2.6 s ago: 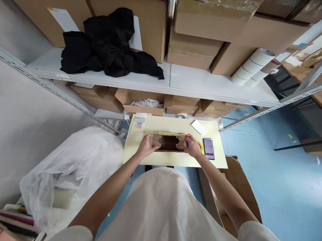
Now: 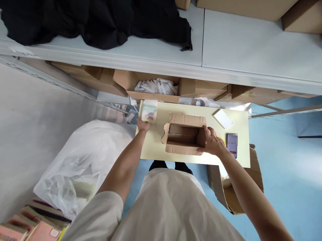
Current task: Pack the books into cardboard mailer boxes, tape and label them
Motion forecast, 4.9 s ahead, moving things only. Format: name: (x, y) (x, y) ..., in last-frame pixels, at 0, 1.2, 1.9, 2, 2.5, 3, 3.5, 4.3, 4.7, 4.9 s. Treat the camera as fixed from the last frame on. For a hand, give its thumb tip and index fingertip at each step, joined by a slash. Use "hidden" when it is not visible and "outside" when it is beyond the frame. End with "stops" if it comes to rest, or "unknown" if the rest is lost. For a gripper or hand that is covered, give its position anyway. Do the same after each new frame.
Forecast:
small cardboard mailer box: (185, 135) (190, 137) (189, 138) (190, 139) (185, 138) (184, 138) (182, 142) (185, 142) (185, 146) (185, 146)
small pastel-covered book: (149, 112) (193, 137) (186, 143) (186, 143) (186, 143) hidden hidden hidden hidden hidden
orange and blue tape dispenser: (219, 141) (219, 141) (219, 141) (219, 141) (219, 141) (219, 141) (219, 141) (215, 141) (215, 132) (201, 141)
left hand: (148, 123)/(141, 118) (183, 132)/(182, 123) (174, 150)/(166, 128) (174, 156)/(169, 130) (170, 149)/(171, 138) (168, 142)/(160, 131) (169, 145)/(164, 131) (176, 154)/(177, 137) stops
right hand: (199, 148)/(204, 125) (198, 152)/(203, 127) (213, 145)/(225, 134) unknown

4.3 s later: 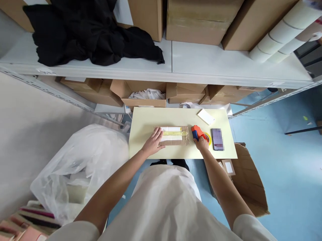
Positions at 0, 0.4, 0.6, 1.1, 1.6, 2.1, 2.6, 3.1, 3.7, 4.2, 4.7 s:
orange and blue tape dispenser: (201, 136) (194, 123) (182, 130) (183, 132) (183, 132) (182, 134) (186, 134) (182, 135) (182, 135) (205, 134) (199, 135)
left hand: (165, 147)/(164, 132) (165, 148)/(164, 134) (164, 148)/(164, 134) (167, 131)/(170, 132) (171, 131)/(170, 132) (169, 132)/(169, 132) (150, 134)/(149, 136) (156, 136)/(155, 135) (164, 150)/(166, 126) (161, 147)/(165, 127) (190, 148)/(188, 129)
right hand: (194, 139)/(197, 139) (199, 122)/(200, 129) (184, 123)/(189, 130) (183, 126)/(190, 132) (183, 127)/(190, 132) (182, 128)/(190, 133) (186, 129)/(196, 134) (180, 130)/(189, 135) (180, 131)/(188, 134) (202, 131)/(210, 136) (196, 131)/(202, 136)

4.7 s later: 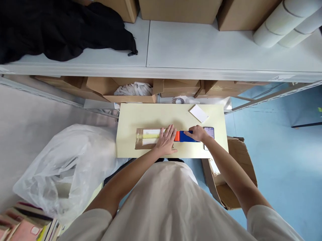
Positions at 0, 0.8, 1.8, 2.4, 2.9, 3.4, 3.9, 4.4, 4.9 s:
small cardboard mailer box: (155, 139) (155, 139) (155, 138) (155, 137) (156, 131) (155, 131) (152, 132) (149, 135) (149, 135)
left hand: (176, 150)/(175, 130) (172, 150)/(175, 137) (143, 147)/(137, 134) (143, 147)/(140, 135) (141, 132)/(140, 130) (148, 130)/(143, 120) (169, 136)/(170, 121) (183, 130)/(180, 127) (185, 131)/(180, 131)
right hand: (183, 132)/(191, 136) (181, 133)/(188, 133) (187, 143)/(189, 141) (169, 148)/(173, 134) unknown

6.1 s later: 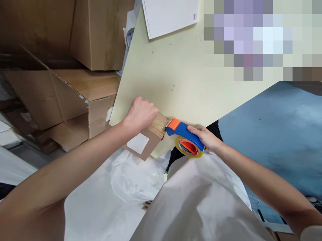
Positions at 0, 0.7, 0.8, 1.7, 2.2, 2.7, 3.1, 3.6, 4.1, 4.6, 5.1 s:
small cardboard mailer box: (144, 136) (144, 138) (145, 137) (145, 127) (140, 124) (140, 124) (140, 125) (135, 123) (142, 123) stops
orange and blue tape dispenser: (186, 137) (183, 138) (184, 139) (176, 120) (143, 112) (170, 113) (168, 110) (166, 105) (194, 135) (157, 112) (163, 113)
left hand: (153, 114)/(149, 120) (154, 134)/(156, 123) (152, 139)/(156, 125) (154, 132)/(134, 99) (139, 124)/(104, 109) (146, 133)/(116, 105) (146, 130)/(113, 106) (143, 139)/(113, 112) (148, 139)/(120, 109) (142, 141)/(120, 129) (147, 138)/(120, 105)
right hand: (187, 127)/(184, 136) (185, 127)/(182, 135) (185, 127)/(181, 133) (178, 102)/(172, 112) (138, 93)/(141, 105) (166, 96)/(166, 107) unknown

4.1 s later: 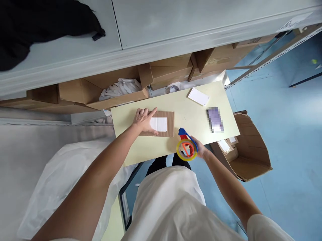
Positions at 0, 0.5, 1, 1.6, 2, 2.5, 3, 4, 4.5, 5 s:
small cardboard mailer box: (157, 124) (156, 123) (156, 125) (154, 124) (148, 125) (148, 126) (150, 130) (151, 128) (156, 127) (158, 127)
orange and blue tape dispenser: (187, 145) (177, 122) (178, 125) (178, 144) (176, 122) (186, 137) hidden (184, 120) outside outside
left hand: (157, 134)/(156, 108) (155, 133)/(141, 118) (156, 134)/(159, 106) (156, 128)/(141, 108) (165, 138)/(162, 112) (165, 139)/(165, 114) (164, 142)/(167, 118) (141, 132)/(128, 126) (146, 134)/(135, 129) (146, 135)/(137, 131)
right hand: (190, 136)/(184, 142) (182, 116)/(176, 119) (181, 117)/(175, 121) (183, 135)/(176, 139) (177, 113)/(174, 118) (183, 125)/(180, 130) unknown

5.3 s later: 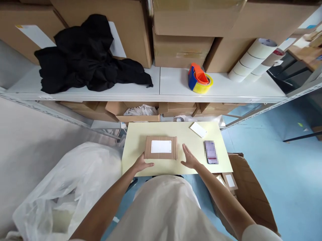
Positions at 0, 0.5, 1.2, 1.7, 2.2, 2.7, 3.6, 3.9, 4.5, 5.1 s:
small cardboard mailer box: (161, 147) (166, 147) (168, 149) (167, 148) (165, 150) stops
left hand: (153, 164)/(150, 152) (152, 154)/(148, 147) (156, 150)/(154, 153) (156, 147)/(151, 144) (184, 135)/(181, 130) (192, 135)/(187, 133) (194, 128)/(192, 132) (194, 126)/(193, 126) (192, 123)/(190, 121) (200, 127)/(199, 130)
right hand: (181, 161)/(183, 143) (177, 150)/(176, 149) (177, 148)/(181, 151) (180, 148)/(182, 148) (197, 133)/(197, 129) (199, 138)/(196, 136) (201, 135)/(197, 136) (199, 133)/(198, 129) (202, 128)/(201, 130) (202, 129)/(199, 130)

